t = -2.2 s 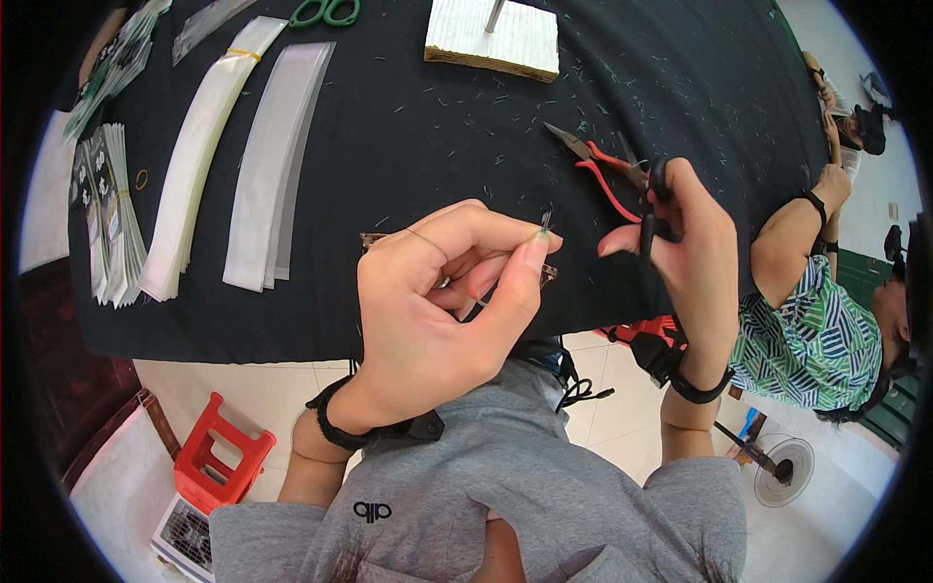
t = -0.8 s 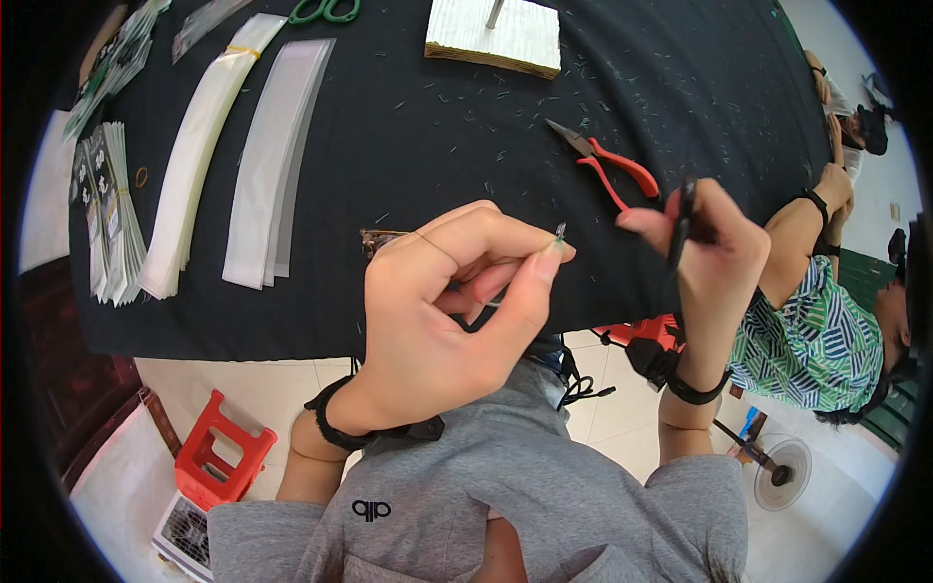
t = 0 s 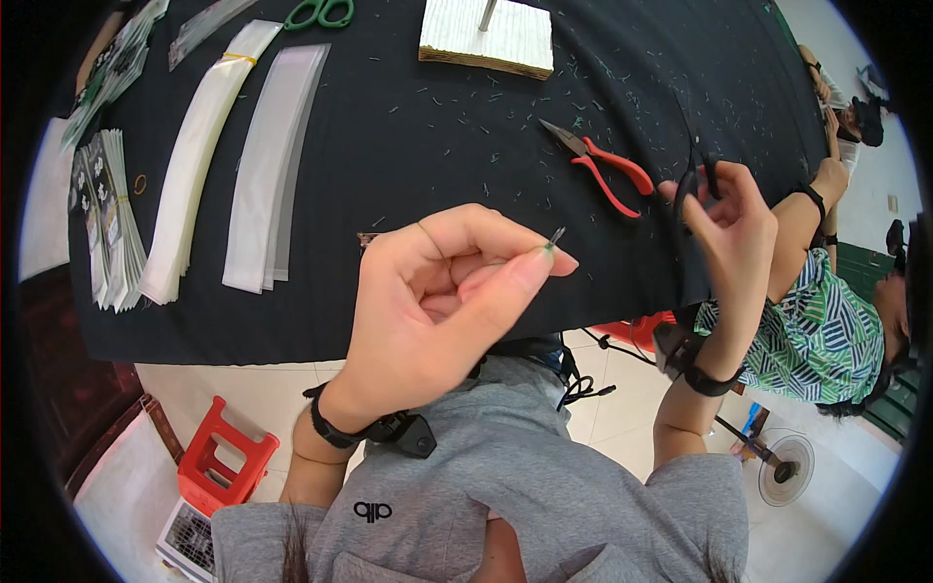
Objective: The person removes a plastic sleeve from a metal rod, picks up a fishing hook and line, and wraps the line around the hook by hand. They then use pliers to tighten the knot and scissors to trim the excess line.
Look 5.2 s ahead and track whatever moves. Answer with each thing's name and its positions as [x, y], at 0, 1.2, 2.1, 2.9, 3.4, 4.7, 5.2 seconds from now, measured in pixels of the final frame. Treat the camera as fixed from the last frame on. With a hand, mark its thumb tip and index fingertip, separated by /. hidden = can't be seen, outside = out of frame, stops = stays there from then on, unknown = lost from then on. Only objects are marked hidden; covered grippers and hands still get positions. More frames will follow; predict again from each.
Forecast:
fishing hook with green line: [554, 240] [584, 306] [600, 304] hidden hidden hidden hidden
left hand: [532, 268]/[549, 253] [559, 323]/[582, 307] [548, 309]/[599, 308] unknown
right hand: [682, 193]/[706, 173] [590, 305]/[595, 288] [602, 298]/[622, 284] unknown

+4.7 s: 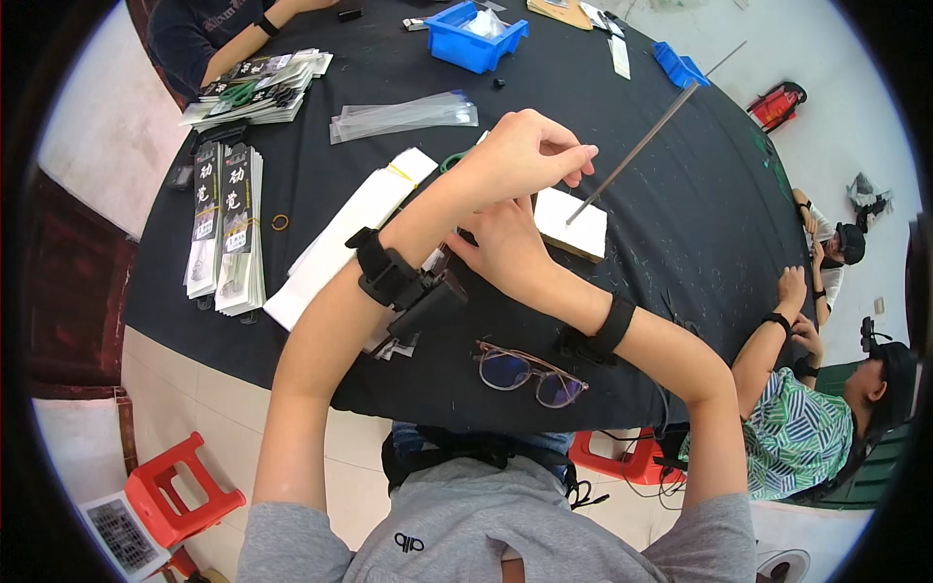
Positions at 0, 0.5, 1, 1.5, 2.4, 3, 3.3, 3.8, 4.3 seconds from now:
clear plastic sleeve: hidden hidden [635, 193] [785, 200] [768, 82] [766, 46] [727, 54] [651, 100] [627, 128]
left hand: [594, 156]/[580, 170] [588, 150]/[576, 164] [582, 148]/[570, 162] [580, 153]/[568, 171] [580, 162]/[566, 177] [578, 163]/[568, 179] [576, 160]/[570, 168] [549, 141]/[553, 146] [639, 88]/[640, 72]
right hand: [444, 236]/[450, 217] [465, 214]/[462, 197] [657, 206]/[647, 199] [726, 196]/[699, 178] [736, 79]/[713, 65] [706, 59]/[690, 55] [678, 89]/[670, 81] [606, 155]/[601, 148] [569, 191]/[566, 186]

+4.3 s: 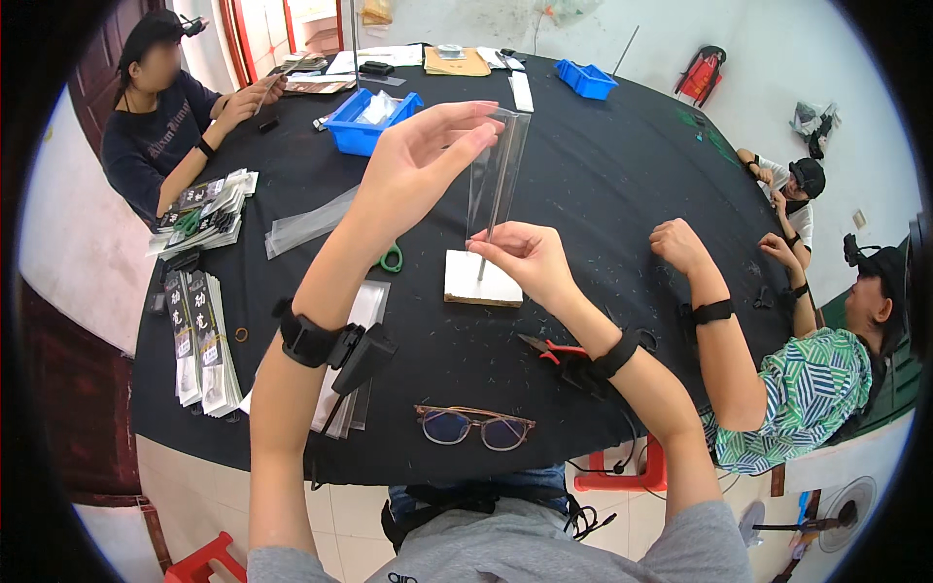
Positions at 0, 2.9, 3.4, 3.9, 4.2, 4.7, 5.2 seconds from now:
right hand: [478, 248]/[476, 244] [661, 240]/[659, 232] [657, 231]/[658, 229] [676, 218]/[677, 217] [671, 204]/[671, 203] [632, 241]/[630, 226] [588, 302]/[584, 293]

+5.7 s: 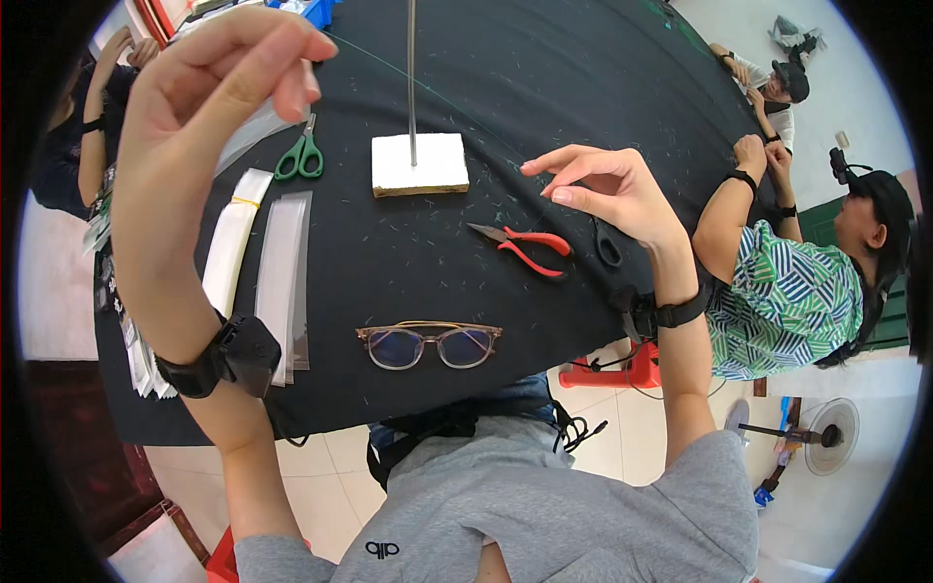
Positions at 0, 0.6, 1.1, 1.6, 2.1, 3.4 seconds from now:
fishing hook with green line: [518, 168] [489, 199] [477, 217] [469, 250] [520, 265] [447, 337]
left hand: [267, 50]/[291, 65] [167, 67]/[199, 36] [159, 70]/[198, 29] [272, 39]/[329, 50] [304, 213]/[350, 222] [405, 286]/[441, 287]
right hand: [558, 196]/[550, 194] [541, 209]/[530, 216] [530, 242]/[518, 238] [538, 268]/[545, 266] [565, 263]/[561, 253] [461, 342]/[461, 329]

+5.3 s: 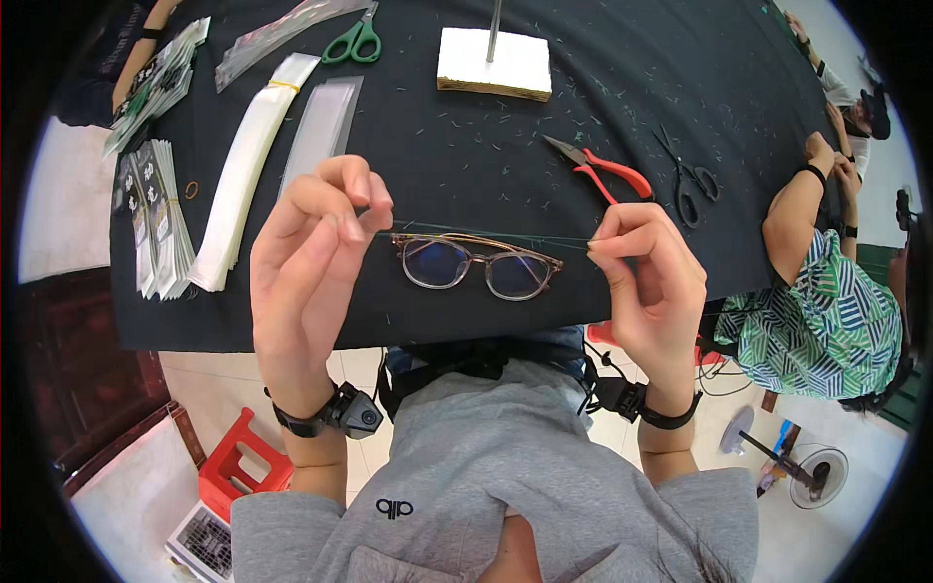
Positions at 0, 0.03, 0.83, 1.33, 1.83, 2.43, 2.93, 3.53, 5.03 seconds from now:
fishing hook with green line: [588, 245] [588, 245] [544, 260] [543, 266] [548, 267] [544, 278] [545, 281] [554, 298] [551, 294]
left hand: [313, 227]/[343, 232] [312, 232]/[338, 242] [240, 378]/[236, 432] [527, 270]/[534, 251] [533, 270]/[535, 265] [529, 272]/[534, 265] [532, 286]/[531, 280] [539, 304]/[536, 299] [530, 304]/[536, 293]
right hand: [594, 257]/[604, 251] [594, 256]/[605, 251] [557, 282]/[567, 268] [558, 305]/[566, 279] [565, 305]/[570, 275] [563, 298]/[572, 278] [565, 313]/[577, 299] [574, 351]/[579, 311] [566, 304]/[567, 291]

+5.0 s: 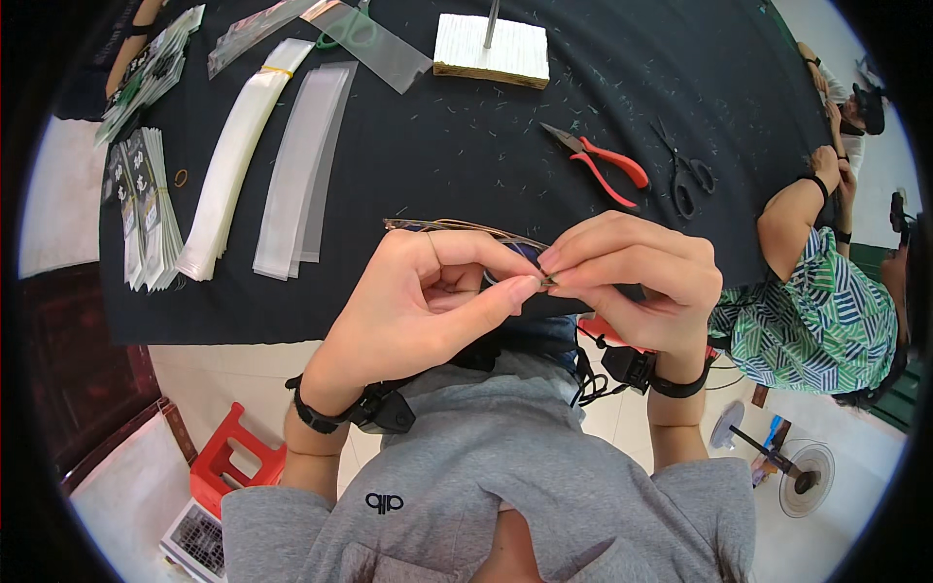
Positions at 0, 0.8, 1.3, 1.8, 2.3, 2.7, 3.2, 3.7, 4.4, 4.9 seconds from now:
fishing hook with green line: [547, 280] [431, 283] [345, 297] [323, 298] [326, 286] [327, 251] [407, 209] [498, 206] [510, 194] [519, 203]
clear plastic sleeve: [372, 47] [342, 40] [359, 17] outside [298, 171] [293, 187] [294, 171] stops
left hand: [526, 290]/[531, 280] [414, 306]/[420, 291] [339, 321]/[338, 307] [318, 320]/[316, 306] [321, 307]/[317, 290] [317, 273]/[319, 252] [394, 239]/[391, 217] [475, 233]/[478, 201] [485, 233]/[491, 197] [494, 238]/[501, 204]
right hand: [562, 291]/[564, 276] [386, 65]/[403, 36] [376, 52]/[413, 23] [327, 31]/[334, 16] [328, 176]/[312, 132] [323, 195]/[299, 154] [459, 172]/[442, 129] [494, 226]/[514, 187] [503, 234]/[525, 199] [508, 215]/[529, 195]

